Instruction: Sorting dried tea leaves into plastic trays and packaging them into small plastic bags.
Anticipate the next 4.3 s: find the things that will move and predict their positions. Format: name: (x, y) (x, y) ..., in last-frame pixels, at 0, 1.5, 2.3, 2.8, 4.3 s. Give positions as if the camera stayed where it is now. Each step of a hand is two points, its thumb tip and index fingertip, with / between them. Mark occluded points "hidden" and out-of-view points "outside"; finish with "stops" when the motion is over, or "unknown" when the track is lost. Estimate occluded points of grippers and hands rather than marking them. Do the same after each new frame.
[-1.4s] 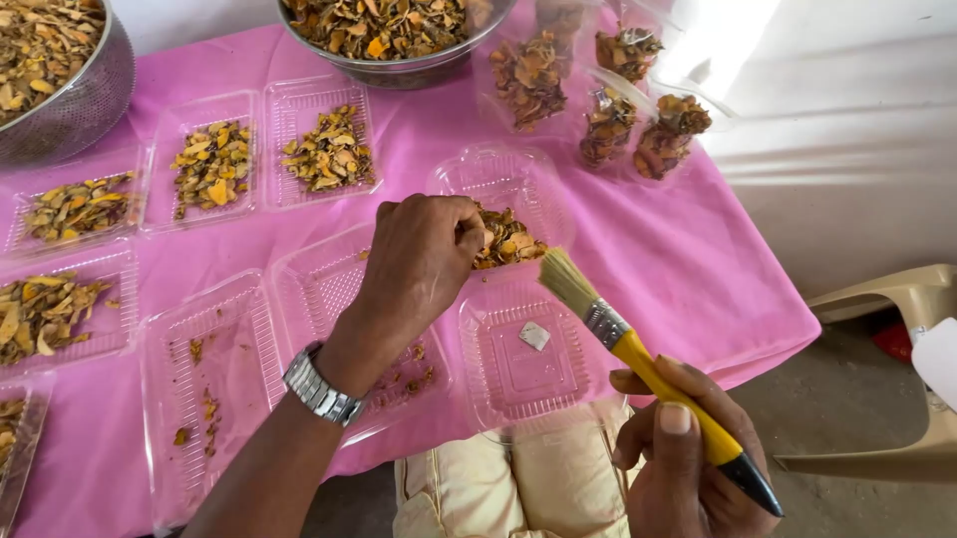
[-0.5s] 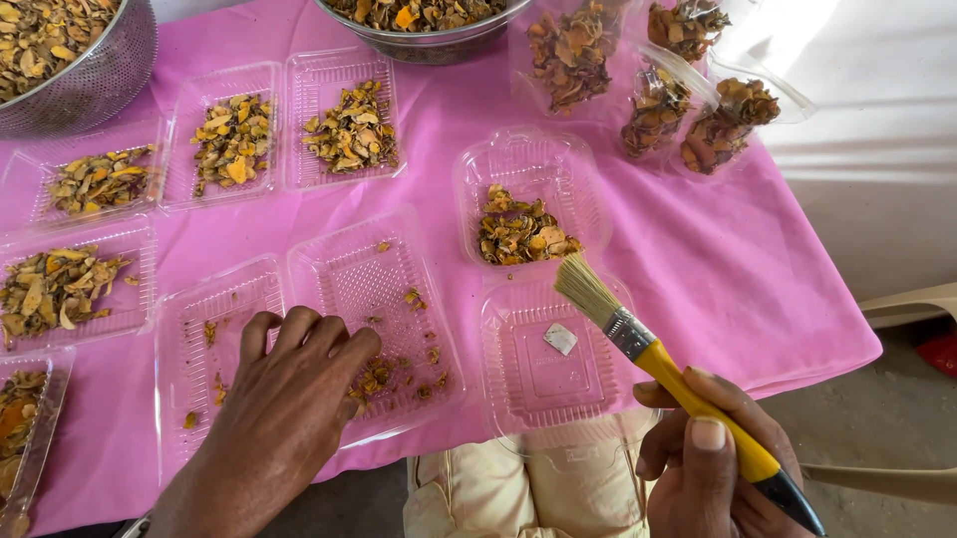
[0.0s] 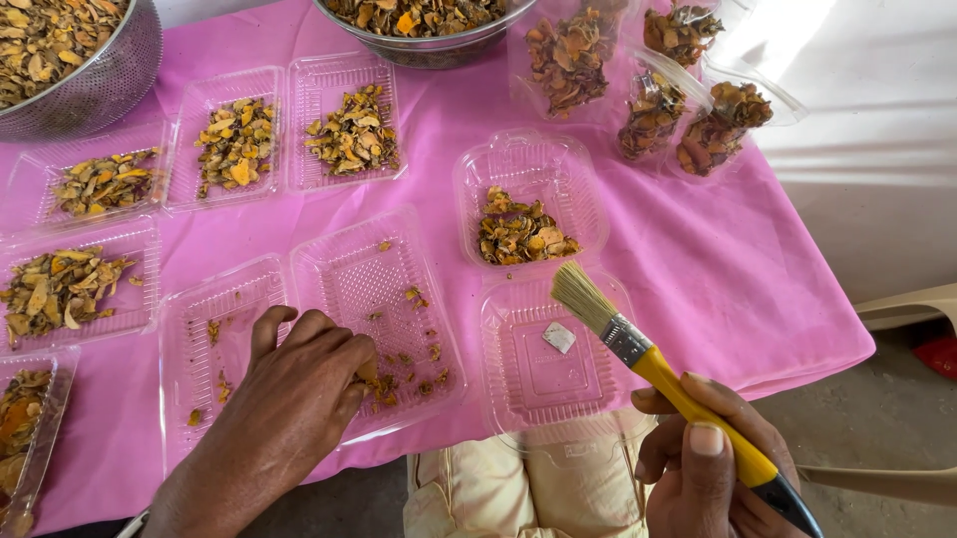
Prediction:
yellow-handled paintbrush: (673, 389) (509, 424) (682, 394) (666, 387) (615, 399)
pinch of dried leaf bits: (368, 374) (383, 336) (498, 234) hidden hidden
left hand: (351, 390)/(353, 395) (378, 339)/(373, 333) (489, 232)/(494, 239) (372, 389)/(384, 335) (396, 386)/(394, 375)
right hand: (708, 427)/(694, 379) (522, 464)/(508, 416) (716, 437)/(698, 389) (706, 422)/(685, 376) (644, 433)/(631, 383)

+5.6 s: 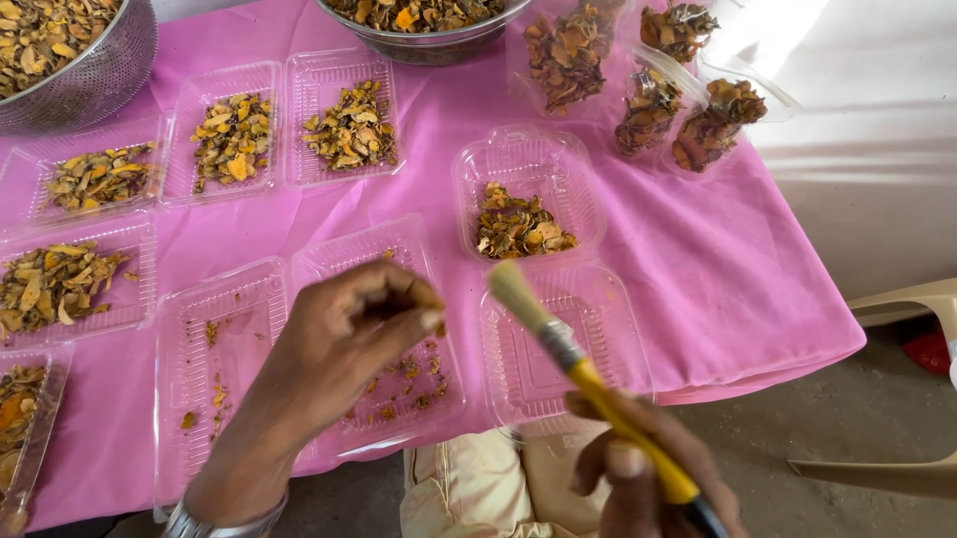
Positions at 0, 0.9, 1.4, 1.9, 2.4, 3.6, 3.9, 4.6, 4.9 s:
yellow-handled paintbrush: (601, 398) (673, 373) (660, 376) (673, 386) (654, 399) (491, 420) (605, 400) (724, 370) (726, 380)
pinch of dried leaf bits: hidden hidden hidden (415, 304) (419, 304) (381, 327) (413, 290) (528, 223) hidden
left hand: (436, 324)/(437, 322) (397, 391)/(392, 357) (416, 375)/(406, 381) (418, 327)/(408, 302) (415, 319)/(408, 324) (383, 346)/(392, 328) (418, 318)/(425, 307) (514, 234)/(521, 237) (385, 309)/(377, 312)
right hand: (626, 453)/(615, 398) (705, 414)/(697, 367) (689, 417)/(683, 370) (708, 433)/(697, 386) (689, 445)/(671, 393) (508, 468)/(491, 416) (633, 435)/(618, 386) (755, 394)/(736, 363) (763, 406)/(744, 368)

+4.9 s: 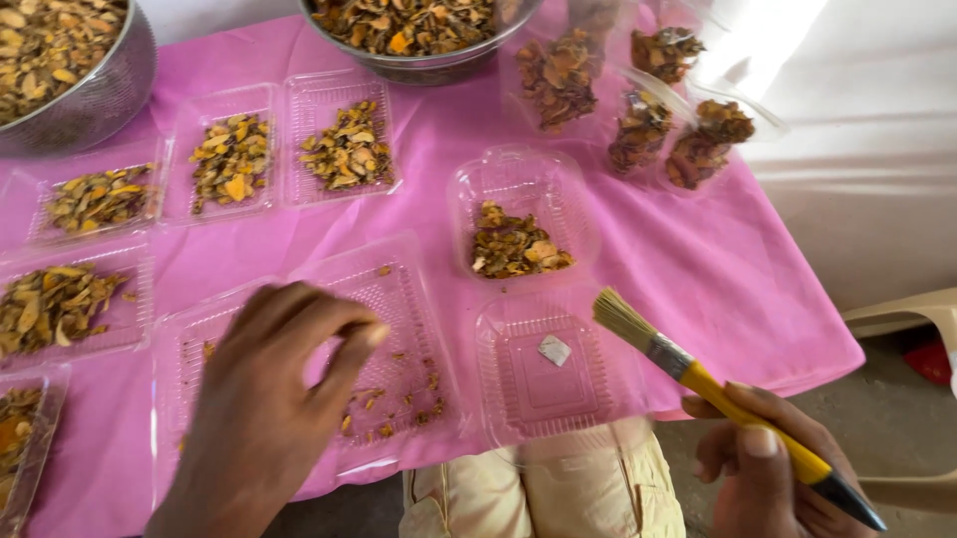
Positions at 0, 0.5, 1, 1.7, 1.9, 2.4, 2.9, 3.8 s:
yellow-handled paintbrush: (724, 400) (478, 362) (366, 355) (388, 348) (367, 421) (362, 420) (394, 384) (441, 379)
clear clamshell tray with leaf crumbs: (299, 371) (299, 371) (297, 373) (307, 380) (304, 374) (313, 373) (330, 380) (301, 381)
left hand: (382, 332)/(374, 335) (213, 536)/(233, 502) (194, 494)/(156, 486) (173, 505)/(149, 497) (168, 493)/(148, 493) (174, 487)/(154, 489) (179, 510)/(169, 500) (378, 434)/(356, 399)
right hand: (760, 428)/(741, 388) (487, 406)/(459, 350) (370, 375)/(329, 341) (386, 372)/(360, 338) (364, 453)/(338, 420) (352, 440)/(342, 444) (387, 412)/(360, 394) (443, 400)/(417, 376)

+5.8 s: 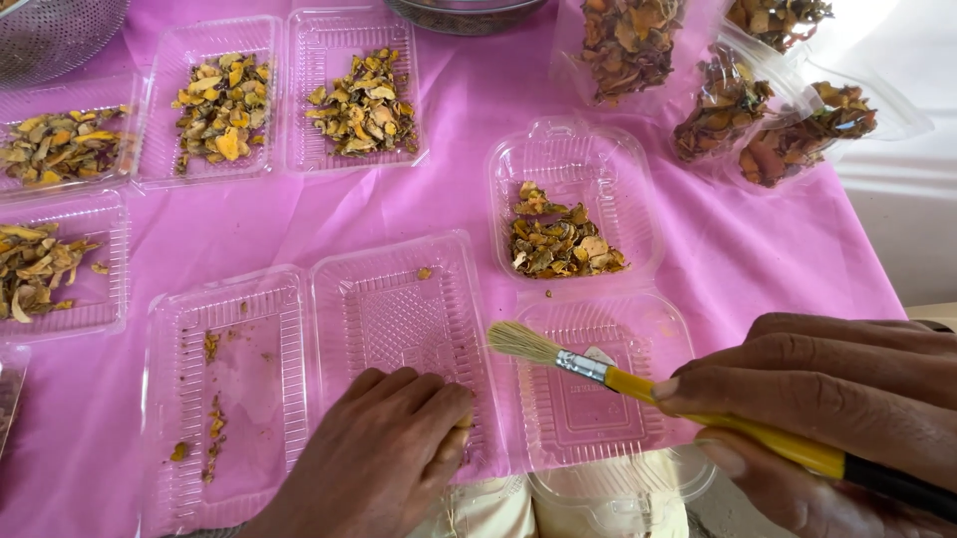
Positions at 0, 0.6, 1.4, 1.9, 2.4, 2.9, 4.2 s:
yellow-handled paintbrush: (710, 412) (674, 416) (552, 497) (620, 473) (840, 391) (759, 441) (333, 484)
pinch of dried leaf bits: hidden (454, 460) (402, 412) (397, 361) (571, 223) hidden hidden
left hand: (458, 435)/(455, 439) (418, 478)/(437, 455) (416, 415)/(430, 416) (397, 368)/(407, 368) (546, 226)/(557, 236) (520, 228)/(529, 226) outside
right hand: (728, 461)/(666, 381) (680, 445)/(643, 385) outside/(548, 492) (645, 515)/(609, 452) (877, 414)/(854, 382) (760, 477)/(752, 433) outside

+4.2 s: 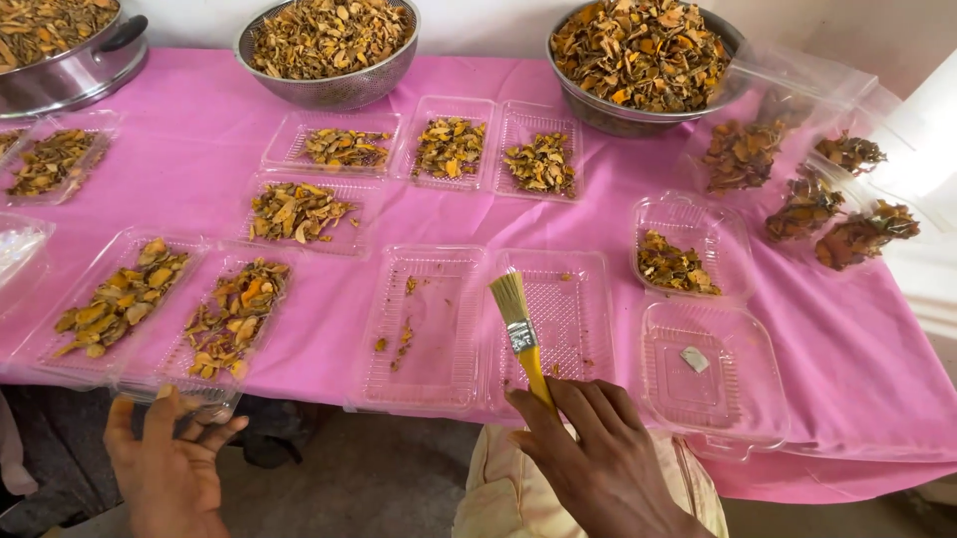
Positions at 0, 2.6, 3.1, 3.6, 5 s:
yellow-handled paintbrush: (531, 363) (211, 357) (167, 340) (661, 318) (828, 424)
clear clamshell tray with leaf crumbs: (490, 332) (242, 310) (197, 302) stops
clear clamshell tray of dried leaves: (176, 314) hidden hidden (389, 377) (488, 293)
right hand: (515, 431)/(516, 397) (229, 395)/(214, 391) (178, 381)/(167, 370) (631, 358)/(633, 325) (806, 467)/(813, 415)

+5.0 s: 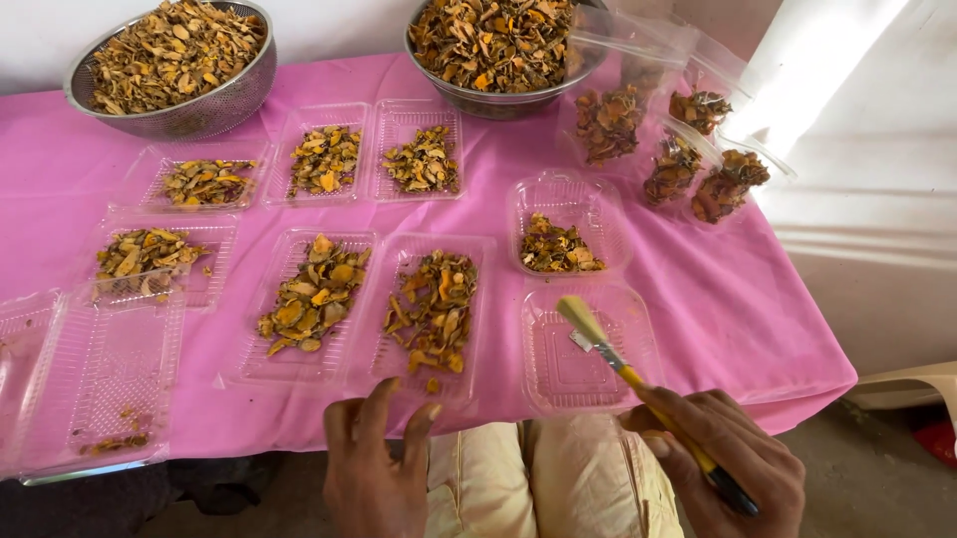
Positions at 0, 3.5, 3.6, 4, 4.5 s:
yellow-handled paintbrush: (650, 399) (420, 341) stops
empty clear zip bag: hidden outside (43, 360) (376, 493) (419, 469)
left hand: (435, 411)/(396, 379) outside outside/(5, 464) outside (427, 532)/outside

